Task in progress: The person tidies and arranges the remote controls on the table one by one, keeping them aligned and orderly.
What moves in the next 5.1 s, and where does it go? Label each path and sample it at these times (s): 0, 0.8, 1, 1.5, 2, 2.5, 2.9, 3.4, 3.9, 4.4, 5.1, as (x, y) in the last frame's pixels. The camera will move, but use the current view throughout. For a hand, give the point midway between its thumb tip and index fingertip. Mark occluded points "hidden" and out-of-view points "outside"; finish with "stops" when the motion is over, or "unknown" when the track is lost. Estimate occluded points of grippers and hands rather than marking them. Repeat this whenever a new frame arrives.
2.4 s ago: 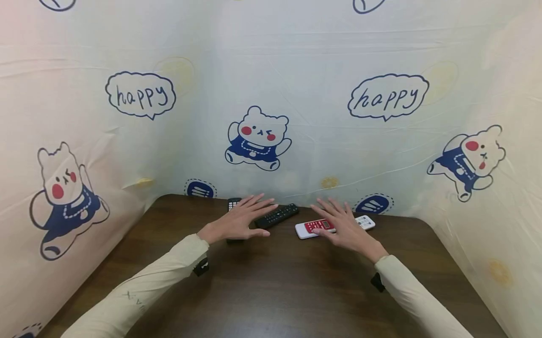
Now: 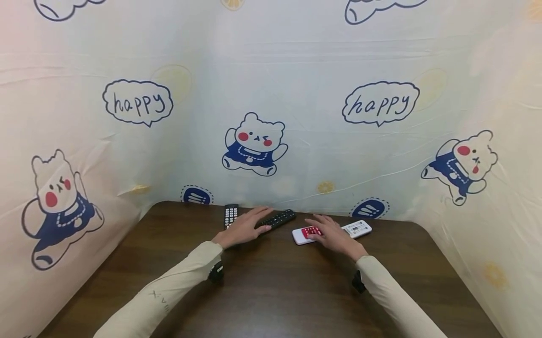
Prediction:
red and white remote control: (312, 234) (312, 234) (312, 234) (313, 234) (319, 218) (318, 223) (315, 227) (310, 239) (310, 244) (309, 252) (310, 251)
right hand: (300, 229) (305, 229) (306, 229) (313, 234) (314, 219) (313, 216) (314, 222) (308, 233) (307, 238) (306, 245) (308, 243)

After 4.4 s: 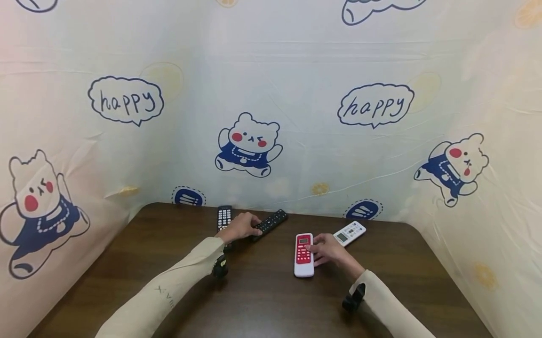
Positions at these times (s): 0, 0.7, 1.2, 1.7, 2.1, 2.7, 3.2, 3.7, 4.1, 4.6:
right hand: (301, 247) (303, 245) (303, 242) (313, 230) (322, 224) (331, 231) (340, 238) (336, 237) (335, 236) (333, 233)

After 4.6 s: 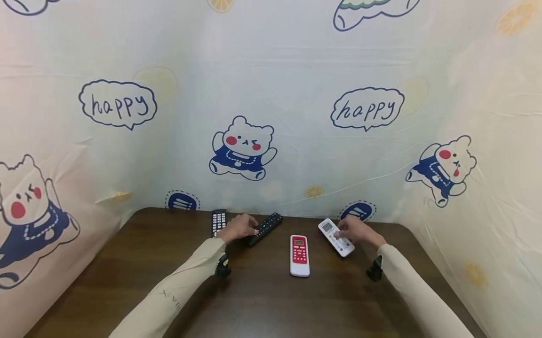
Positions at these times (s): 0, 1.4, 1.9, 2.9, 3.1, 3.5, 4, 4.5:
white remote control: (336, 238) (322, 248) (319, 252) stops
right hand: (328, 235) (319, 245) (316, 249) stops

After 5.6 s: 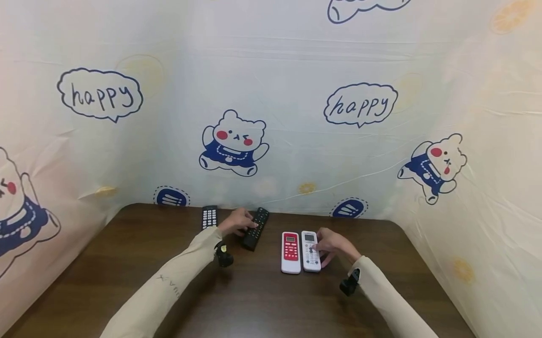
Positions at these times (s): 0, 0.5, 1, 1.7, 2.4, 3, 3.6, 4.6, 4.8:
slim black remote control: (256, 228) (258, 230) (260, 230) (260, 234) (265, 241) (267, 247) (269, 251) stops
left hand: (246, 223) (247, 225) (250, 220) (250, 222) (254, 229) (256, 235) (258, 239) stops

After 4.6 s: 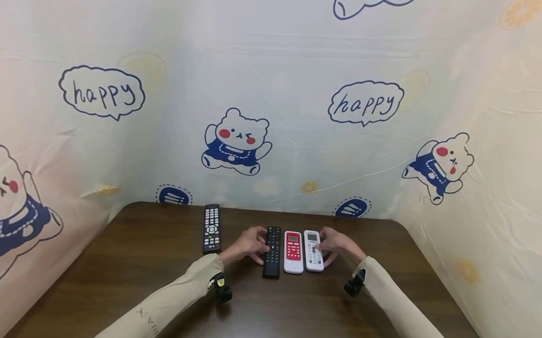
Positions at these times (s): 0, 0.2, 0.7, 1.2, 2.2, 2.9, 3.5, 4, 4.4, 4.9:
left hand: (260, 242) (260, 242) (259, 240) (258, 233) (237, 215) (227, 212) (214, 212) (205, 223) (204, 224) (213, 231)

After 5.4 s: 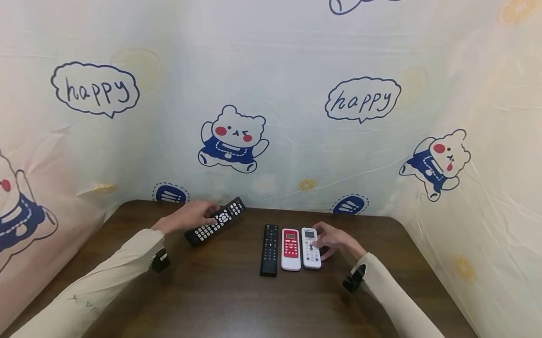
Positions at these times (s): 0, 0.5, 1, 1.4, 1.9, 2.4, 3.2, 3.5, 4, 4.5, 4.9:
black remote with white buttons: (216, 221) (223, 217) (225, 217) (226, 221) (230, 231) (238, 239) (246, 245) stops
left hand: (210, 216) (214, 210) (214, 206) (214, 210) (218, 218) (227, 225) (235, 230) (235, 232) (233, 235) stops

